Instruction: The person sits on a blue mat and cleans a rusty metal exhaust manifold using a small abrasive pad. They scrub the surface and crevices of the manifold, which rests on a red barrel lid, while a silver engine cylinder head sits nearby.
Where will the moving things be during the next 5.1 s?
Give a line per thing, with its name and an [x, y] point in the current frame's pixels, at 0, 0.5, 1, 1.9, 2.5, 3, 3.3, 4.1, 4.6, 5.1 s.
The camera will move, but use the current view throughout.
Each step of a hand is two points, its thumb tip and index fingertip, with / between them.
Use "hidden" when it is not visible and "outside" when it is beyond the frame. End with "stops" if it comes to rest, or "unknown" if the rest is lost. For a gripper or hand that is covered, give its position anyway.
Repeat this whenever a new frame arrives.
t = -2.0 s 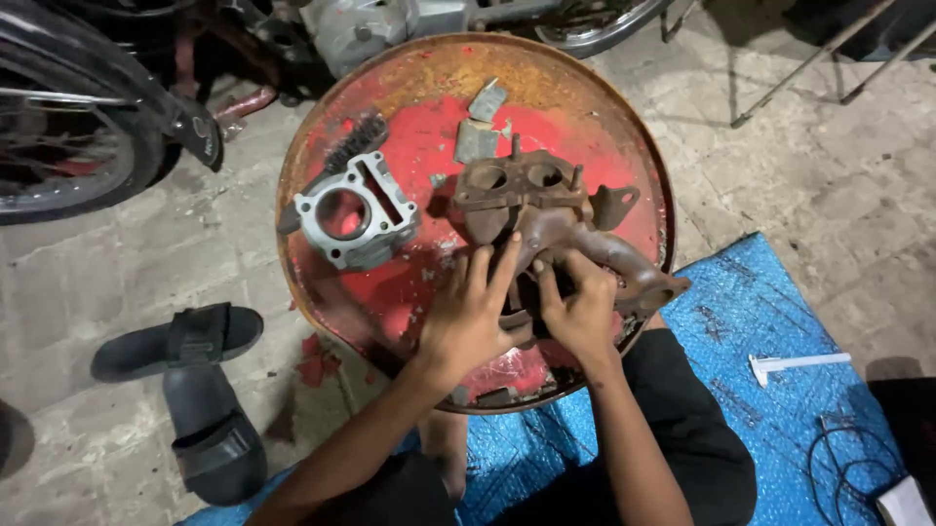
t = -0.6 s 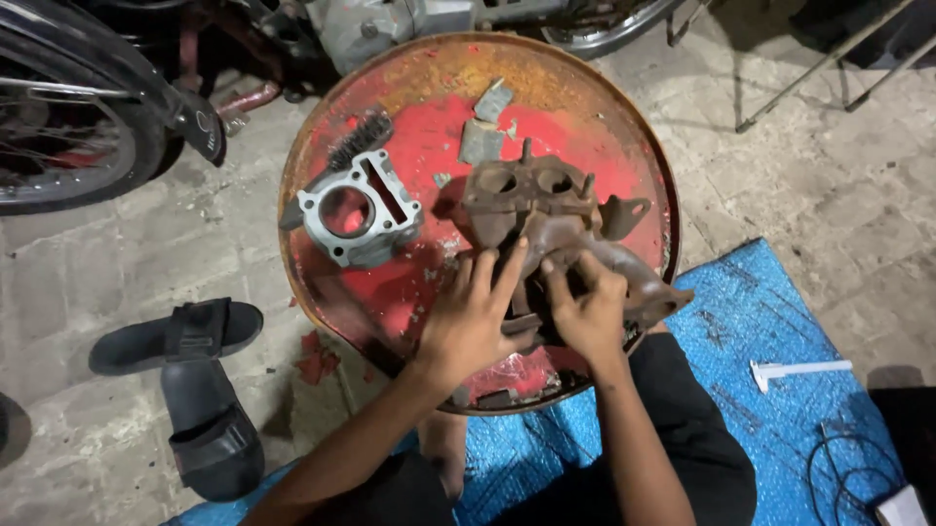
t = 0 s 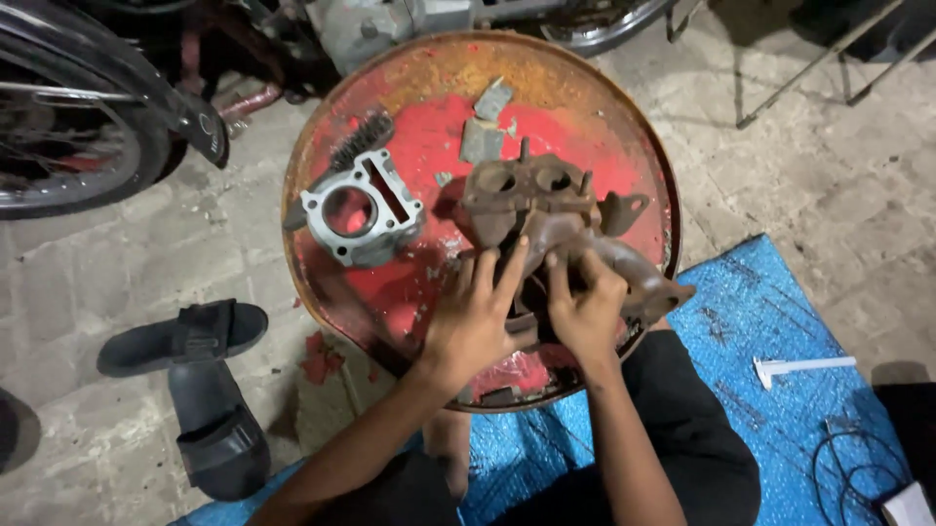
rusty exhaust manifold: [562, 231] [559, 231] [562, 228] [551, 226] [548, 223] [545, 228] [554, 228] [558, 252] [565, 244] [554, 239]
small abrasive pad: [565, 253] [569, 245] [560, 255] [542, 248] [538, 245] [556, 203] [543, 262] [568, 383] [563, 264] [564, 249]
left hand: [532, 331]/[523, 242] [529, 334]/[523, 240] [529, 331]/[524, 236] [538, 318]/[512, 230] [549, 320]/[510, 240] [559, 326]/[518, 243] [556, 331]/[514, 240] [538, 349]/[521, 254] stops
right hand: [556, 253]/[560, 275] [564, 248]/[567, 262] [551, 261]/[555, 270] [537, 269]/[539, 264] [544, 273]/[537, 261] [552, 222]/[551, 214] [543, 281]/[541, 270] [556, 390]/[564, 383] [550, 270]/[554, 271] [553, 252]/[556, 250]

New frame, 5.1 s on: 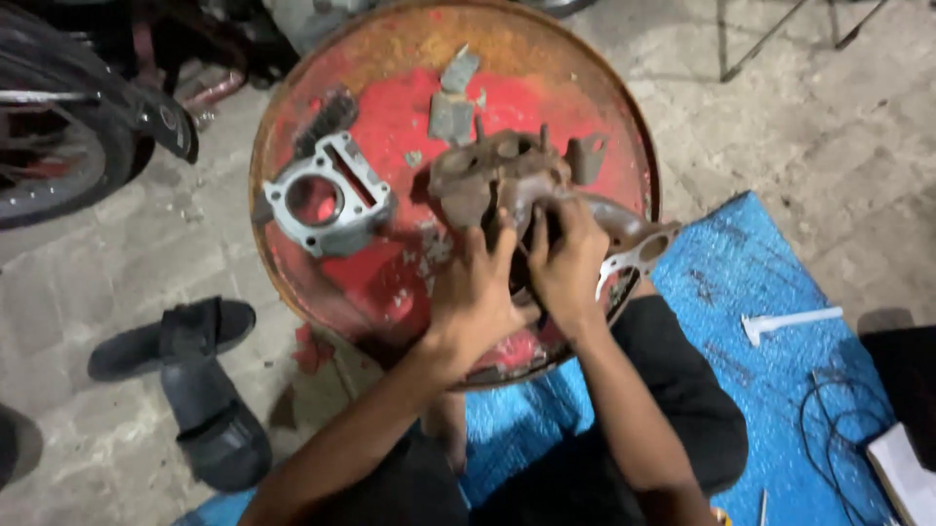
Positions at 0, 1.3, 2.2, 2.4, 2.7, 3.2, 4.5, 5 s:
right hand: [537, 210]/[540, 208] [534, 216]/[537, 214] [537, 208]/[538, 206] [536, 233]/[540, 235] [534, 232]/[540, 235] [536, 216]/[542, 218] [546, 229]/[542, 221] [550, 226]/[542, 226]

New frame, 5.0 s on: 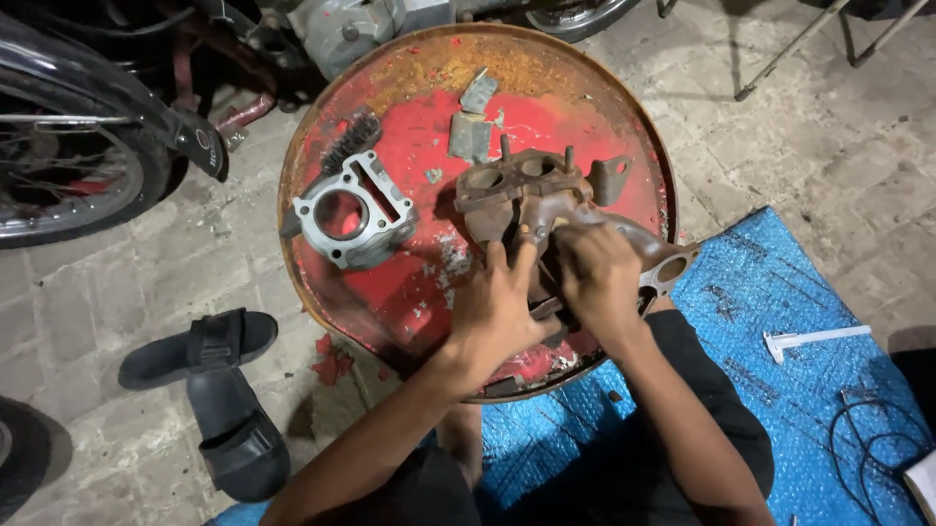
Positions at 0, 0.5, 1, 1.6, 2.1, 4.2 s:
small abrasive pad: [560, 224] [557, 230] [559, 263] [563, 228] [564, 210] [553, 220]
left hand: [550, 324]/[524, 236] [549, 325]/[523, 235] [549, 324]/[526, 234] [526, 312]/[526, 235] [520, 302]/[530, 237] [548, 331]/[534, 241]
right hand: [565, 241]/[557, 240] [561, 251]/[555, 248] [565, 248]/[565, 247] [534, 295]/[552, 239] [535, 296]/[571, 217] [528, 304]/[552, 219]

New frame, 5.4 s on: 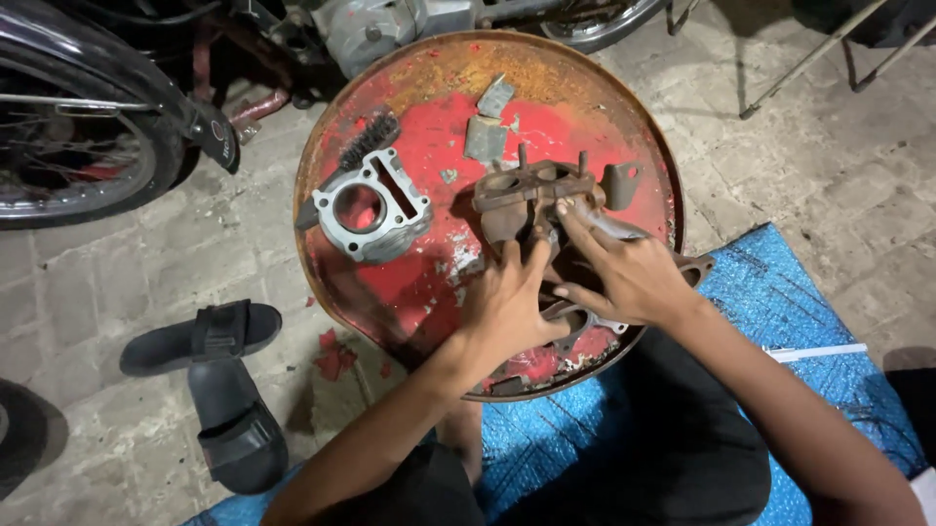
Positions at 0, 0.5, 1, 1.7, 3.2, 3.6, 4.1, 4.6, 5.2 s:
rusty exhaust manifold: [565, 224] [566, 223] [564, 216] [566, 217] [557, 189] [555, 189] [555, 187] [548, 192] [544, 197]
small abrasive pad: [562, 205] [571, 194] [556, 228] [550, 204] stops
small tan abrasive pad: hidden hidden hidden hidden [651, 280] [651, 280] [625, 279] [538, 257] [541, 268]
left hand: [560, 319]/[541, 236] [562, 317]/[541, 243] [556, 309]/[530, 217] [548, 303]/[532, 213] [524, 276]/[528, 191] [526, 279]/[531, 198] [528, 277]/[527, 196] [532, 292]/[520, 209] [531, 296]/[519, 210]
right hand: [564, 291]/[566, 209] [557, 282]/[569, 203] [576, 313]/[581, 265] [595, 313]/[596, 327] [542, 353]/[537, 346] [596, 311]/[606, 298] [628, 292]/[635, 292] [553, 262]/[555, 263] [546, 287]/[543, 273]

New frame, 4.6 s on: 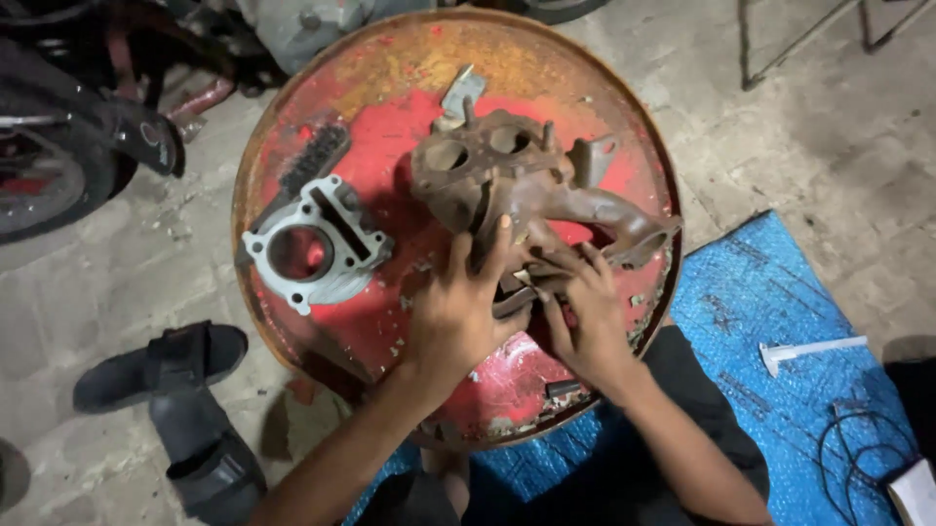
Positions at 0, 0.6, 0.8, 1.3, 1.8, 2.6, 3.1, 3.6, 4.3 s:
small tan abrasive pad: [525, 276] [529, 288] [534, 241] [526, 240] [523, 248] [521, 255] [520, 254] [519, 247] [514, 263]
left hand: [520, 309]/[503, 222] [520, 313]/[502, 224] [520, 313]/[502, 223] [487, 319]/[507, 223] [498, 314]/[503, 219] [498, 308]/[501, 219] [500, 309]/[504, 217] [492, 307]/[503, 218] [491, 307]/[505, 218]
right hand: [543, 282]/[544, 282] [536, 309]/[531, 292] [558, 256]/[551, 249] [490, 326]/[510, 265] [476, 335]/[510, 268] [494, 323]/[522, 291] [482, 319]/[501, 259] [490, 314]/[504, 271] [489, 315]/[509, 267]

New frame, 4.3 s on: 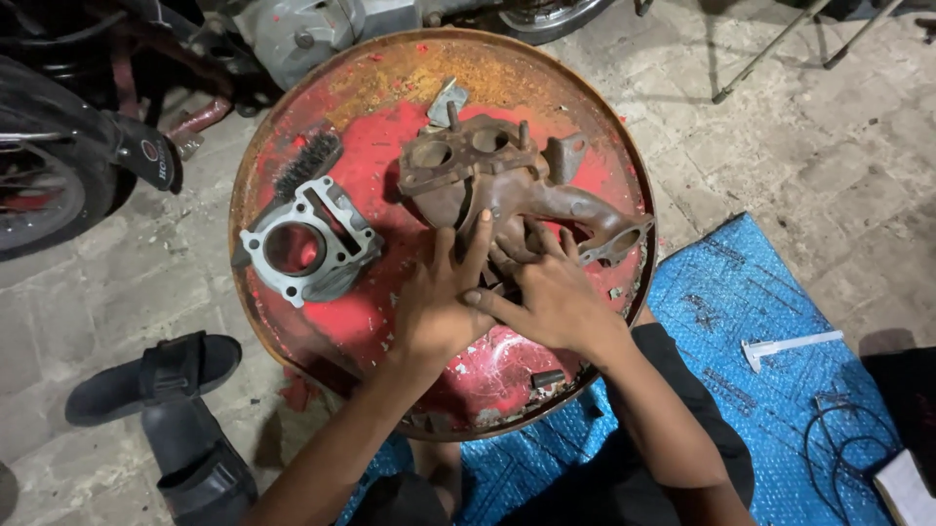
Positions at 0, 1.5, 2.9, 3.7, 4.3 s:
left hand: [476, 297]/[486, 211] [475, 303]/[487, 214] [468, 300]/[486, 216] [492, 311]/[483, 219] [492, 304]/[456, 205]
right hand: [473, 301]/[492, 258] [462, 303]/[487, 288] [462, 302]/[486, 275] [495, 300]/[503, 260] [500, 280]/[497, 255]

